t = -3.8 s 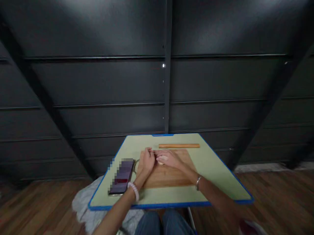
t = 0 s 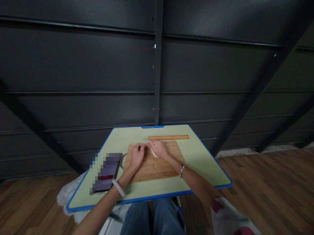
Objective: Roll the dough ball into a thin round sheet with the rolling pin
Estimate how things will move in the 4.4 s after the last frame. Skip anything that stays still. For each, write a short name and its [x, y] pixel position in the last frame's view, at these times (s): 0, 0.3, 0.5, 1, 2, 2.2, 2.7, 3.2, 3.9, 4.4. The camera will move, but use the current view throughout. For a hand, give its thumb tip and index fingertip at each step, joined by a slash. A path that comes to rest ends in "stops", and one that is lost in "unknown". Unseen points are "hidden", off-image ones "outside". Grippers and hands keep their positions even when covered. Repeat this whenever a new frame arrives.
pale dough ball: [155, 152] [159, 147] [154, 151] [154, 151] [155, 151] [155, 151] [155, 151] [155, 152] hidden hidden
left hand: [143, 147]/[146, 148] [141, 146]/[143, 144] [143, 146]/[145, 144] [146, 147]/[147, 143] [144, 150]/[144, 137] [146, 150]/[147, 139] [144, 149]/[145, 138] [137, 139]/[146, 133] [129, 141]/[150, 136] [136, 143]/[155, 140]
right hand: [148, 142]/[148, 148] [164, 134]/[159, 142] [158, 142]/[155, 144] [159, 142]/[156, 145] [159, 143]/[156, 145] [159, 143]/[156, 145] [159, 143]/[156, 145] [160, 143]/[158, 142] [158, 157]/[153, 156] [160, 157]/[158, 160]

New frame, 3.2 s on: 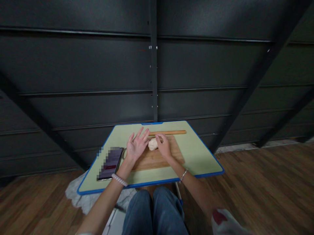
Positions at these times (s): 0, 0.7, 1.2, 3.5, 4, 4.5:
left hand: [136, 132]/[144, 127] [128, 131]/[146, 128] [135, 134]/[151, 131] [159, 129]/[163, 126] unknown
right hand: [157, 136]/[156, 136] [153, 145]/[149, 145] [156, 146]/[154, 149] [157, 130]/[151, 121] [159, 127]/[158, 119] [158, 129]/[153, 121]

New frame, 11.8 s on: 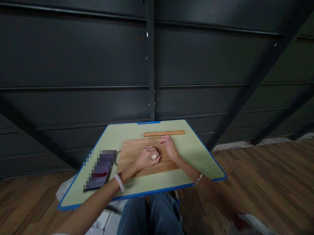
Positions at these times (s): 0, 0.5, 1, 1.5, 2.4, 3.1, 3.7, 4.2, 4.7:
pale dough ball: [154, 157] [148, 146] [142, 147] [145, 151] [150, 151] [138, 147] [138, 150] [144, 151] [142, 149]
left hand: [160, 158]/[159, 161] [149, 135]/[149, 132] [142, 142]/[143, 140] [146, 149]/[149, 144] [156, 148]/[150, 156] [138, 140]/[135, 137] [141, 156]/[145, 140] [150, 158]/[150, 149] [154, 140]/[149, 144]
right hand: [168, 136]/[162, 140] [172, 135]/[163, 138] [171, 135]/[166, 138] [167, 138]/[163, 141] [165, 139]/[162, 142] stops

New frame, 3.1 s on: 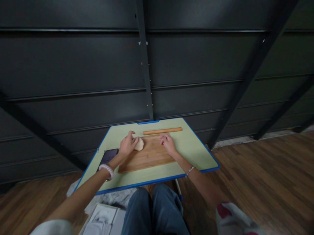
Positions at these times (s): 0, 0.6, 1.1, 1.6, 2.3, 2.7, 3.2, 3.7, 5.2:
pale dough ball: [139, 144] [138, 147] [144, 147] [143, 146] [141, 143] [143, 146] [146, 140] [143, 145] [147, 149]
left hand: [138, 138]/[135, 135] [141, 152]/[144, 137] [149, 154]/[149, 146] [153, 137]/[148, 142] [143, 141]/[143, 137] [151, 150]/[149, 142] [151, 138]/[149, 142] [145, 141]/[146, 141] [138, 133]/[141, 131]

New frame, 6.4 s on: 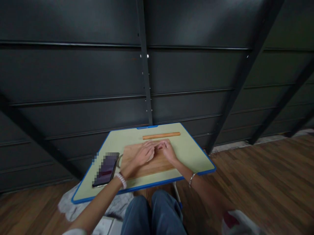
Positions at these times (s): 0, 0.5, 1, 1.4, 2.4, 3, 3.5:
pale dough ball: [150, 154] [153, 149] [146, 148] [143, 150] [152, 152] [147, 155] [146, 158]
left hand: [152, 150]/[158, 146] [157, 148]/[155, 154] [144, 142]/[146, 144] [142, 145]/[139, 148] [159, 149]/[155, 157] [145, 147]/[143, 147] [148, 160]/[152, 152]

